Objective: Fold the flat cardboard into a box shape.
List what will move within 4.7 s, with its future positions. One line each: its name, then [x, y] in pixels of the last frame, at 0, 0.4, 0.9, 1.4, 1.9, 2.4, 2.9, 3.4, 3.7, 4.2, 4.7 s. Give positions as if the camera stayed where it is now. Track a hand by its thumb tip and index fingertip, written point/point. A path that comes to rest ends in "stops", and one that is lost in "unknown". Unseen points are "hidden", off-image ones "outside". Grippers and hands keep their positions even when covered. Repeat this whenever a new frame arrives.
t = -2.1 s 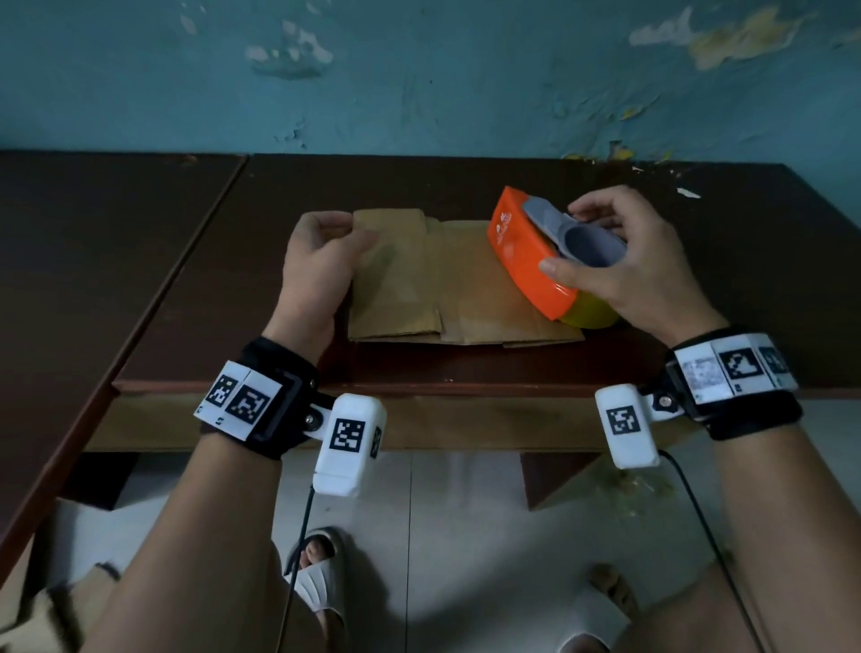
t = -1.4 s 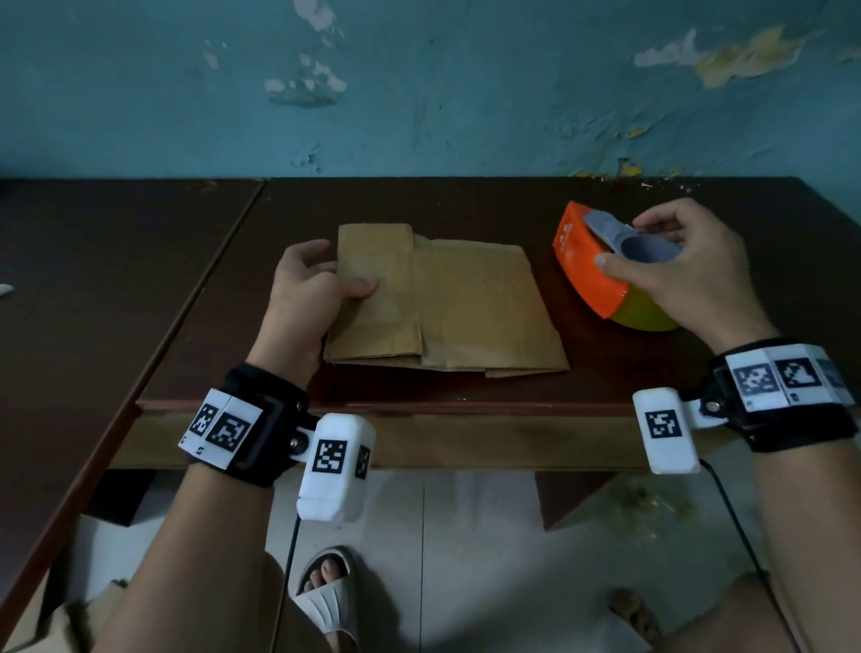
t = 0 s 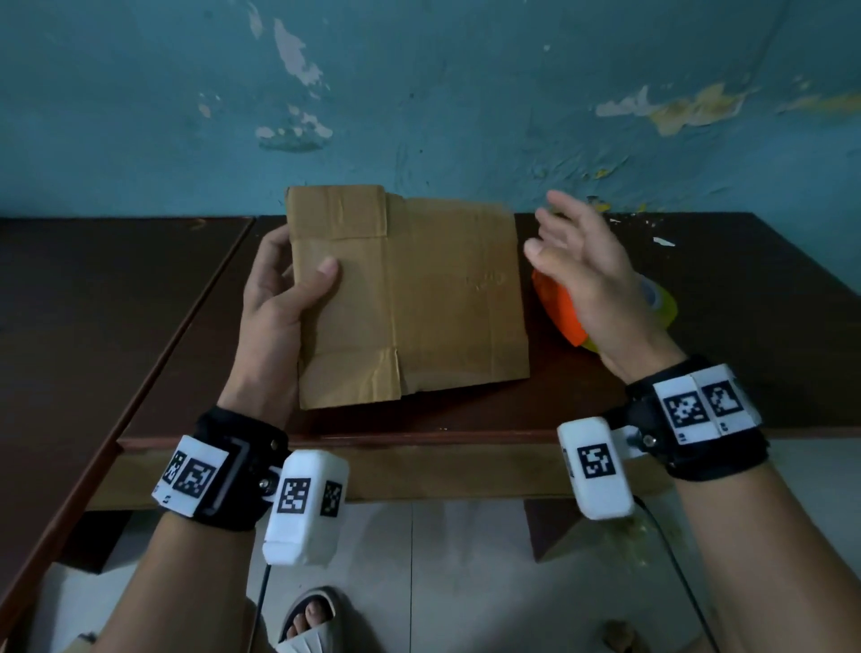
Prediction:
brown cardboard box: [409, 295] [417, 287] [433, 298] [448, 272] [449, 270] [457, 269] [457, 267] [457, 267] [454, 267] [452, 284] [453, 289]
left hand: [333, 270]/[320, 237] [355, 261]/[344, 218] [406, 257]/[381, 199] [401, 252]/[362, 202] [424, 227]/[364, 184] [378, 187]/[391, 187] [379, 204]/[404, 171] [382, 213]/[424, 171] [371, 203]/[423, 181] [375, 223]/[422, 205] [369, 233]/[434, 222]
right hand: [529, 246]/[546, 198] [519, 237]/[538, 193] [508, 226]/[517, 186] [519, 238]/[537, 187] [491, 255]/[532, 191] [504, 254]/[549, 177] [498, 262]/[545, 183] [499, 257]/[543, 178] [485, 263]/[527, 183] [476, 285]/[515, 212] [479, 296]/[516, 234]

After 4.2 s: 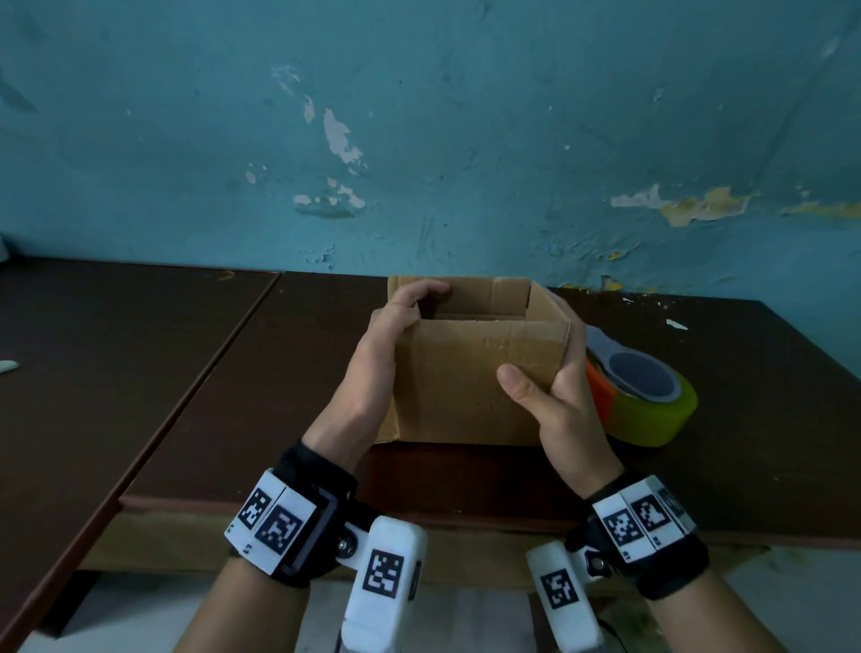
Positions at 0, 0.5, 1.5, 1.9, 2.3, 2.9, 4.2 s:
left hand: [407, 302]/[451, 285] [401, 310]/[461, 302] [407, 335]/[456, 308] [409, 326]/[456, 298] [405, 316]/[456, 293] [387, 294]/[443, 307] [421, 334]/[419, 307]
right hand: [500, 366]/[539, 296] [502, 377]/[541, 319] [506, 382]/[549, 313] [502, 378]/[541, 311] [502, 374]/[510, 324] [528, 341]/[512, 324] [536, 346]/[524, 298]

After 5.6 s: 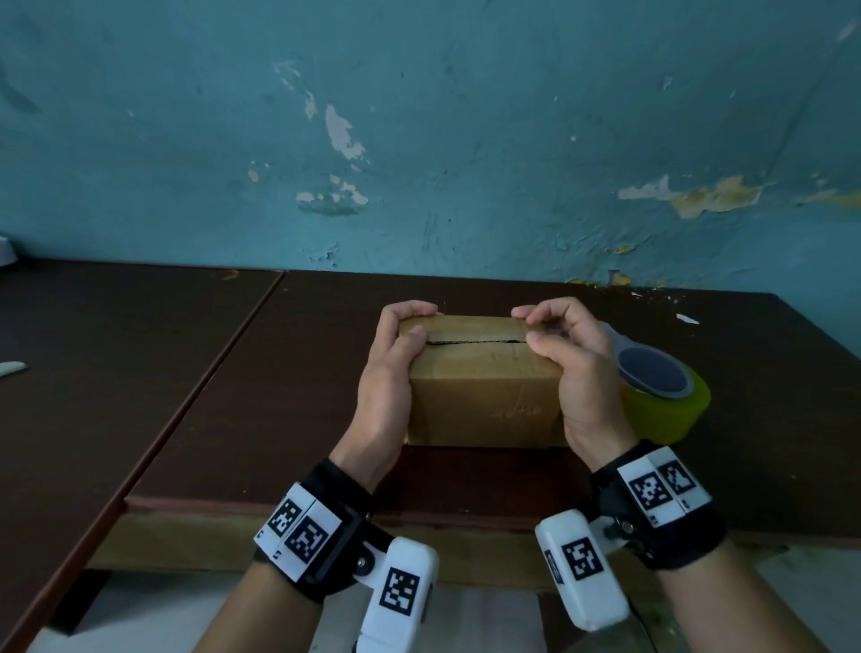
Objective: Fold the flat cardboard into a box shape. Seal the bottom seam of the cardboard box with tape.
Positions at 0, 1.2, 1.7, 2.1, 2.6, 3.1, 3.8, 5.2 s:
brown cardboard box: [484, 381] [487, 385] [491, 386] [493, 387] [493, 386] [493, 386] [495, 390] [516, 398]
orange tape dispenser with yellowish tape roll: [646, 384] [646, 384] [646, 384] [646, 384] [628, 381] [631, 355] [595, 269] [514, 318]
left hand: [417, 327]/[436, 311] [449, 334]/[445, 315] [440, 341]/[448, 317] [440, 342]/[448, 317] [440, 342]/[450, 317] [439, 340]/[449, 318] [441, 343]/[450, 319] [460, 341]/[460, 302]
right hand: [533, 337]/[528, 323] [540, 325]/[523, 323] [542, 328]/[522, 325] [625, 280]/[593, 282] [598, 347]/[616, 338] [594, 349]/[623, 375] [613, 231]/[599, 259] [551, 279]/[565, 214]

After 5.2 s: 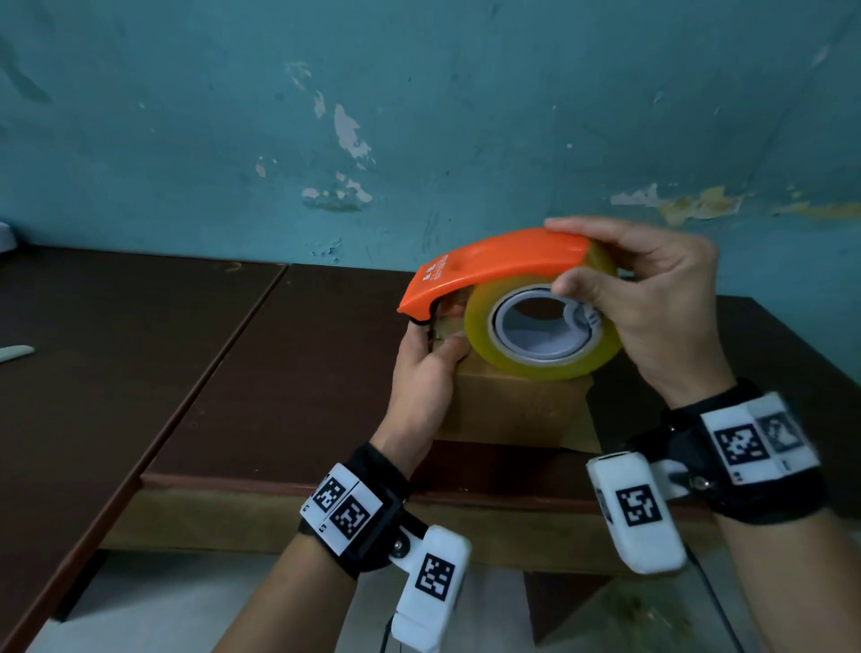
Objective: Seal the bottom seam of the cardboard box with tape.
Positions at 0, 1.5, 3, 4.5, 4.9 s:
orange tape dispenser with yellowish tape roll: [525, 303] [515, 287] [494, 291] [500, 286] [500, 287]
left hand: [463, 332]/[464, 295] [407, 308]/[426, 312] [386, 326]/[404, 327] [357, 333]/[361, 362] [411, 356]/[405, 389]
right hand: [551, 274]/[564, 216] [529, 306]/[534, 267] [516, 317]/[519, 277] [524, 318]/[523, 277] [528, 318]/[525, 271]

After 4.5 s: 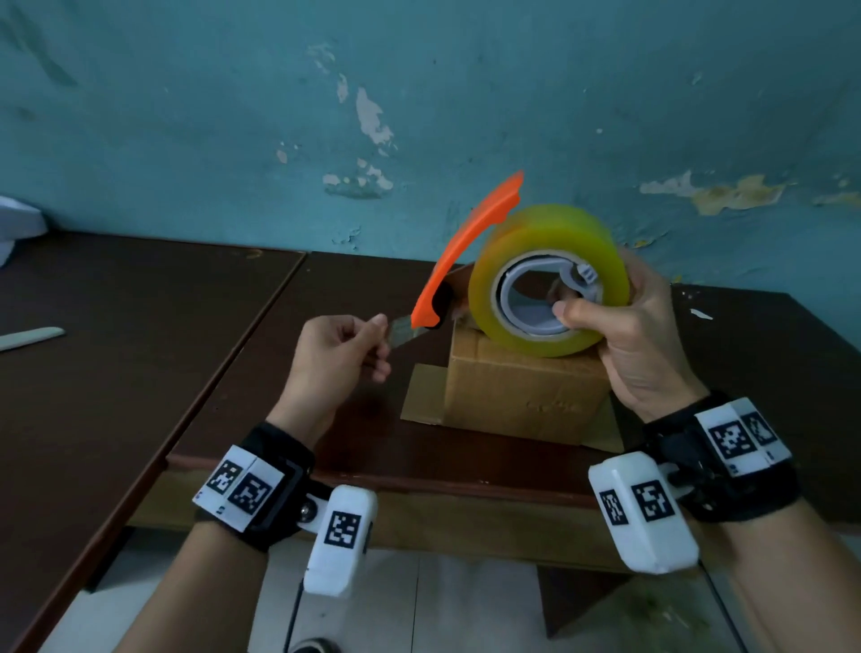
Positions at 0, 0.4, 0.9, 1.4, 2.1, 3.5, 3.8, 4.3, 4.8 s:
orange tape dispenser with yellowish tape roll: [533, 273] [535, 274] [535, 274] [534, 273] [534, 273] [534, 273] [532, 273] [548, 273] [565, 274]
left hand: [379, 321]/[383, 350] [433, 345]/[426, 378] [443, 349]/[437, 366] [443, 349]/[428, 349] [442, 353]/[428, 360] [509, 330]/[469, 291] [516, 343]/[486, 289] [516, 341]/[482, 297] [513, 346]/[480, 307]
right hand: [552, 308]/[553, 266] [557, 308]/[555, 260] [556, 308]/[556, 258] [556, 306]/[555, 256] [556, 305]/[554, 259] [554, 307]/[556, 260] [546, 308]/[551, 261] [560, 311]/[576, 255] [581, 312]/[593, 256]

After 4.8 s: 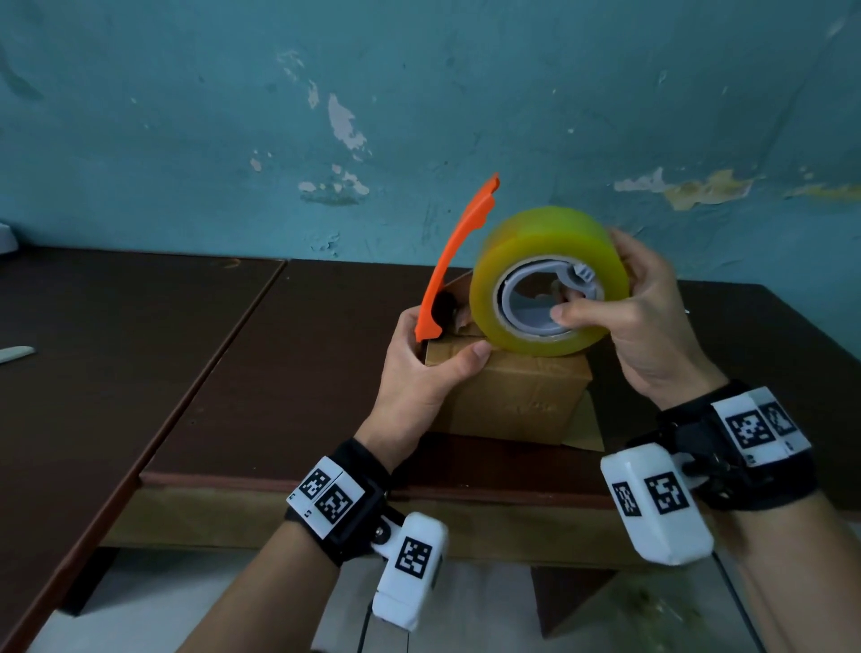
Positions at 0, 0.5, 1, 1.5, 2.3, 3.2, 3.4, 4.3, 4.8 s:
brown cardboard box: [506, 377] [505, 376] [506, 376] [507, 376] [507, 376] [464, 377] stops
orange tape dispenser with yellowish tape roll: [534, 275] [559, 275] [589, 277] [628, 285] [625, 285] [570, 282] [569, 283] [573, 283] [583, 280]
left hand: [486, 348]/[454, 310] [482, 348]/[452, 310] [483, 349]/[451, 307] [486, 352]/[453, 306] [485, 347]/[485, 332] [476, 319]/[449, 273] [510, 388]/[458, 291] [517, 385]/[461, 321] [511, 387]/[454, 308]
right hand: [551, 312]/[560, 256] [579, 311]/[581, 259] [609, 316]/[608, 262] [646, 327]/[643, 272] [645, 321]/[636, 273] [595, 319]/[587, 278] [593, 321]/[587, 277] [564, 319]/[574, 280] [592, 325]/[595, 286]

